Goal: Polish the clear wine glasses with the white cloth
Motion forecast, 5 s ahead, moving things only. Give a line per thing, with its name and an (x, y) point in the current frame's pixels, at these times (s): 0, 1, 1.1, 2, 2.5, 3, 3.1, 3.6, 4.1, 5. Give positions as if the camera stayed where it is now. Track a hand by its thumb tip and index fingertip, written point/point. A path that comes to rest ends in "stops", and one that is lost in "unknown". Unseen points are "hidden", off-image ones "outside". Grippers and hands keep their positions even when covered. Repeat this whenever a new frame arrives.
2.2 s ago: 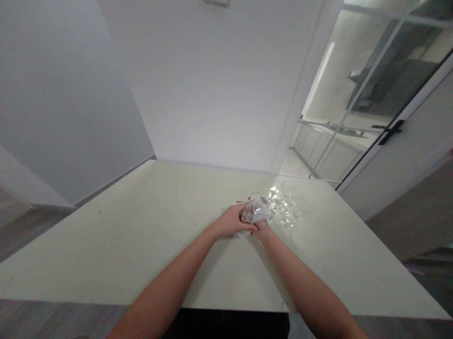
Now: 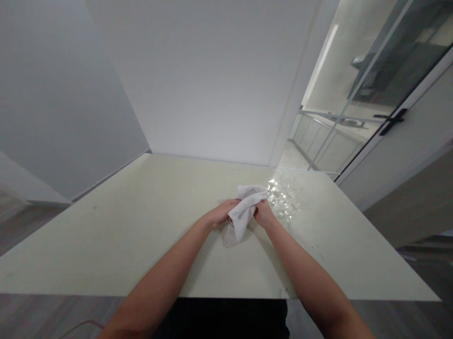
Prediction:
left hand: (245, 205)/(247, 209) (242, 210)/(239, 216) (243, 209)/(239, 216) (245, 209)/(244, 207) (247, 209)/(245, 208) (245, 206)/(243, 213) (245, 206)/(243, 212) (246, 207)/(242, 214) (246, 207)/(242, 215) (245, 208)/(246, 209)

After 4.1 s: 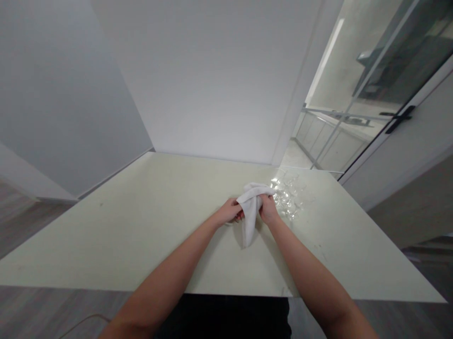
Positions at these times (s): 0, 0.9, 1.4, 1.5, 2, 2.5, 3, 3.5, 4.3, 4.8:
white cloth: (250, 208) (250, 208) (251, 208) (249, 208) (247, 202) (249, 220) (251, 222) (252, 220) (251, 222) (252, 225)
left hand: (249, 205)/(244, 213) (247, 206)/(248, 207) (247, 209)/(247, 207) (250, 207)/(248, 211) (243, 196)/(240, 206) (238, 196)/(232, 205) stops
right hand: (258, 192)/(258, 190) (256, 193)/(257, 189) (254, 193)/(256, 188) (254, 194)/(257, 188) (262, 188)/(257, 186) (246, 210)/(246, 204) (248, 205)/(247, 198) (248, 205)/(247, 200) (245, 207)/(243, 205) (243, 210)/(239, 207)

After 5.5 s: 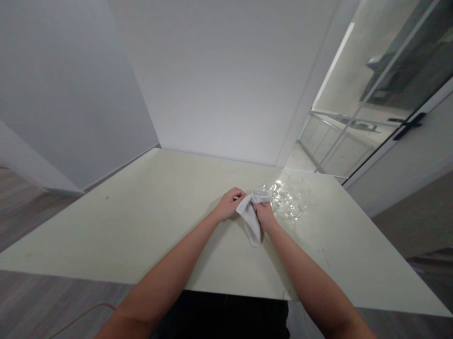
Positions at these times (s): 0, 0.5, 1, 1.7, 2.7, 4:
white cloth: (251, 216) (244, 227) (244, 227) (245, 228) (247, 226) (246, 223)
clear wine glass: (253, 196) (240, 197) (243, 197) (240, 197) (239, 195) (239, 194)
left hand: (247, 196)/(245, 200) (248, 194)/(244, 189) (246, 194)/(246, 189) (246, 197)/(245, 187) (246, 193)/(239, 183) (247, 199)/(235, 178)
right hand: (250, 201)/(249, 198) (240, 213)/(237, 210) (241, 214)/(237, 209) (240, 216)/(237, 213) (241, 210)/(235, 209) (245, 201)/(242, 200)

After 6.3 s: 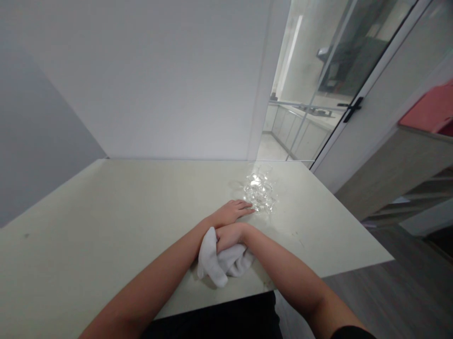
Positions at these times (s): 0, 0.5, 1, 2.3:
left hand: (245, 220)/(255, 213) (247, 221)/(253, 210) (248, 219)/(246, 207) (234, 207)/(232, 208)

